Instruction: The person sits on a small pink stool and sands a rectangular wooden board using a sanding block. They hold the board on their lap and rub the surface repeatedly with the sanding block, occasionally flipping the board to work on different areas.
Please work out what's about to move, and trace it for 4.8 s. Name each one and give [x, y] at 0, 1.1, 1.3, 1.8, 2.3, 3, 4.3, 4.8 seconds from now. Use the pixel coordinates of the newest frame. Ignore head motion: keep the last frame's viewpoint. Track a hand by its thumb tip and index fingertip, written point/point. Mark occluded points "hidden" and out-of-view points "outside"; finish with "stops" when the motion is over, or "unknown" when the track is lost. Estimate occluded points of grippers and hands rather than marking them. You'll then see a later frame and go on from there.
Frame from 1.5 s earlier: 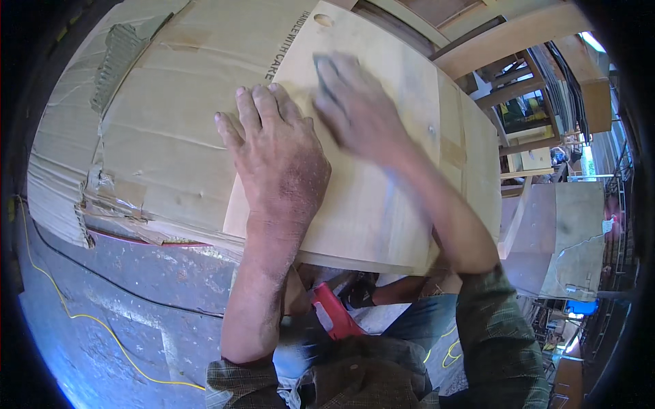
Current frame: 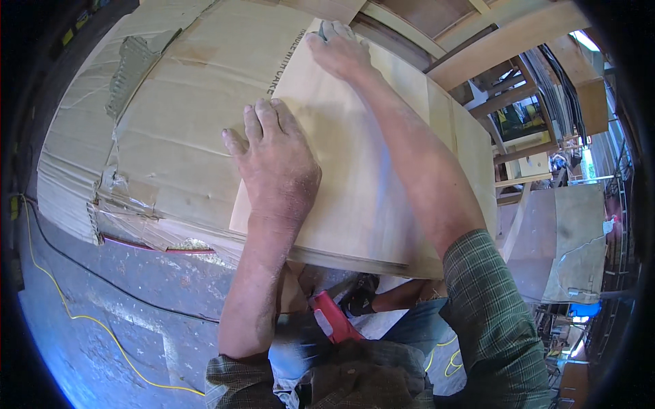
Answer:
blue-gray sanding block: [327, 35] [346, 41] [345, 34] [404, 63] [358, 60] [346, 49] [344, 43] [344, 51]
left hand: [290, 137]/[274, 102] [290, 141]/[275, 104] [296, 137]/[279, 102] [302, 134]/[274, 102] [310, 139]/[278, 104] [308, 152]/[282, 110] stops
right hand: [314, 36]/[331, 22] [330, 49]/[338, 32] [334, 38]/[346, 30] [415, 69]/[419, 55] [352, 68]/[356, 52] [345, 45]/[345, 33] [334, 38]/[342, 31] [335, 44]/[340, 34]

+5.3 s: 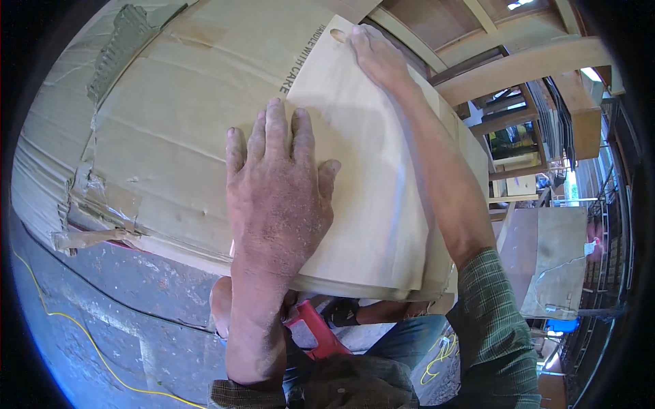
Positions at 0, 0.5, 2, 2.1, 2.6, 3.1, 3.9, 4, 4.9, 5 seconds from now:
blue-gray sanding block: [361, 43] [342, 75] [331, 63] [336, 56] [333, 72] [330, 77] [386, 314] [406, 327] [363, 310] [359, 312]
left hand: [322, 165]/[293, 114] [310, 157]/[289, 111] [317, 155]/[294, 112] [319, 155]/[297, 113] [309, 155]/[287, 117] [308, 154]/[289, 114] [275, 228]/[242, 189] [304, 256]/[276, 219] [309, 58]/[298, 42] [311, 60]/[300, 44]
right hand: [353, 34]/[360, 28] [322, 74]/[334, 46] [315, 55]/[339, 43] [320, 54]/[342, 43] [317, 67]/[332, 49] [314, 66]/[332, 50] [395, 335]/[388, 321] [418, 330]/[412, 314] [373, 312]/[365, 296] [368, 313]/[360, 298]

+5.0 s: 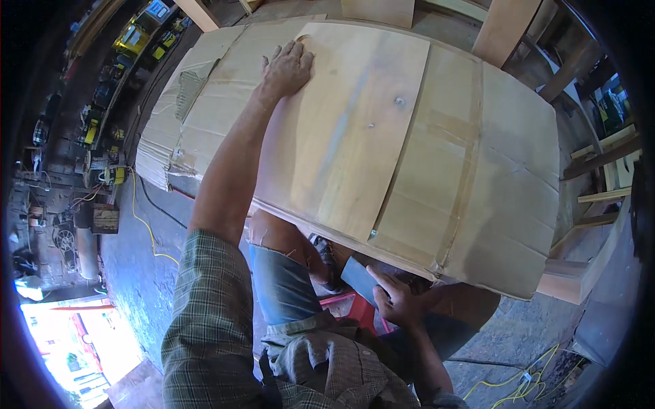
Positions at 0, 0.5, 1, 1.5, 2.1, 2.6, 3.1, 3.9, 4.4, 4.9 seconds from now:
rectangular wooden board: [334, 116] [334, 116] [334, 116] [334, 116] [334, 116] [329, 117] [324, 119] [419, 183] [299, 183] [322, 161]
blue-gray sanding block: [361, 279] [361, 277] [376, 273] [380, 317] [505, 212] [504, 215] [492, 241] stops
left hand: [309, 62]/[304, 53] [378, 156]/[393, 123] [421, 185]/[436, 149] [383, 221]/[396, 178] [299, 195]/[288, 155] [252, 188]/[238, 149] [254, 197]/[247, 158] [349, 309]/[338, 268] [213, 236]/[228, 207] [240, 205]/[239, 181]
right hand: [378, 288]/[371, 268] [377, 283]/[372, 263] [383, 278]/[379, 259] [399, 315]/[390, 292] [514, 221]/[526, 205] [522, 227]/[535, 214] [411, 235]/[415, 229] [417, 367]/[458, 327] [257, 300]/[242, 275] [369, 280]/[388, 251]

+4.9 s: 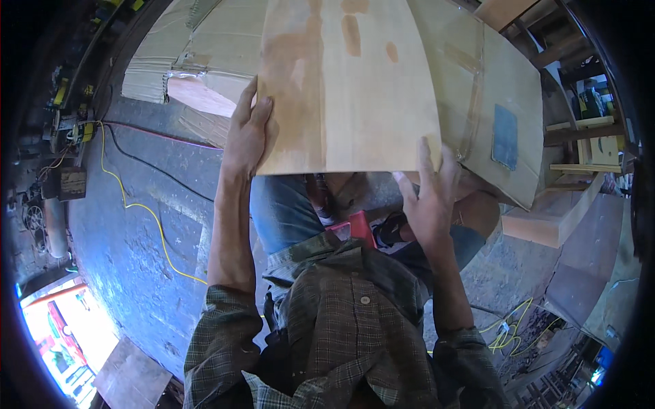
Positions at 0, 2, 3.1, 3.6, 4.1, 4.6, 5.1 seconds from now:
rectangular wooden board: [348, 66] [381, 61] [378, 69] [380, 71] [374, 69] [367, 61] [375, 60]
blue-gray sanding block: [505, 137] [416, 90] [400, 71] [409, 40] [400, 55] [400, 97] [411, 90]
left hand: [265, 95]/[260, 77] [331, 42]/[322, 19] [320, 40]/[326, 24] [324, 37]/[326, 20] [322, 39]/[323, 22] stops
right hand: [397, 174]/[420, 139] [390, 100]/[414, 67] [391, 84]/[407, 53] [393, 65]/[410, 37] [381, 69]/[400, 37] [382, 116]/[401, 77] [388, 104]/[411, 68]

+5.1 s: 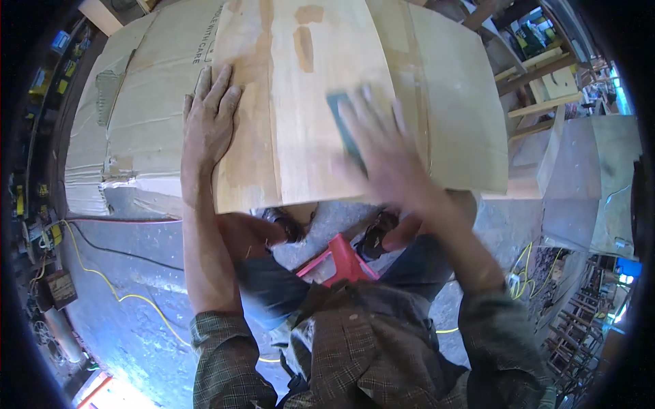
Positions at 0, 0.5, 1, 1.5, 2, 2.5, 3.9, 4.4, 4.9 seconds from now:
rectangular wooden board: [305, 87] [304, 81] [304, 78] [304, 75] [298, 79] [301, 81] [299, 83] [295, 85] [292, 80]
blue-gray sanding block: [353, 128] [317, 26] [310, 4] outside [286, 20] [297, 86] [281, 78] [277, 86] [280, 111]
right hand: [332, 149]/[347, 95] [299, 48]/[318, 13] [286, 24]/outside [273, 4]/outside [276, 50]/[287, 10] [290, 130]/[293, 66] [253, 88]/[267, 45] [257, 102]/[269, 51] [265, 135]/[268, 78]

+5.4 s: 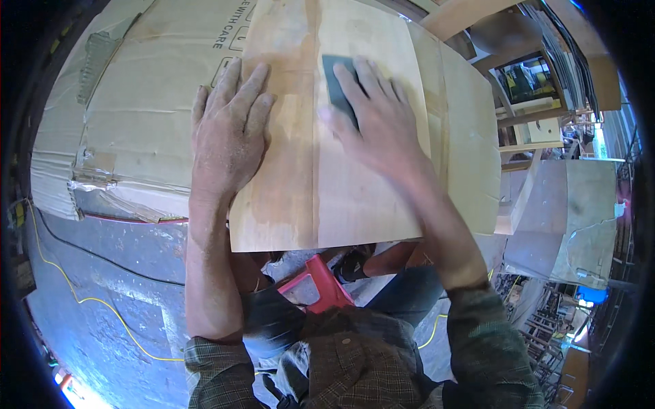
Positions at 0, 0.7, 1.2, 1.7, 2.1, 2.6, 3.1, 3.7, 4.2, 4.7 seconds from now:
rectangular wooden board: [334, 102] [346, 100] [334, 100] [337, 104] [338, 98] [353, 112] [329, 188] [331, 172] [316, 148] [307, 152]
blue-gray sanding block: [344, 90] [368, 15] [360, 147] [353, 115] [435, 189] [472, 171] [465, 186] [377, 156] [364, 103] [358, 146]
left hand: [262, 102]/[261, 69] [272, 94]/[267, 65] [262, 104]/[260, 74] [259, 94]/[257, 67] [276, 156]/[271, 114] [301, 204]/[339, 175] [293, 301]/[321, 274] [296, 226]/[318, 183] [290, 58]/[272, 31] [278, 61]/[261, 33]
right hand: [324, 100]/[345, 57] [351, 24]/[372, 10] [344, 204]/[357, 124] [330, 163]/[345, 93] [449, 212]/[443, 179] [473, 196]/[473, 177] [463, 208]/[470, 192] [388, 170]/[370, 137] [372, 122]/[347, 90] [362, 134]/[337, 112]

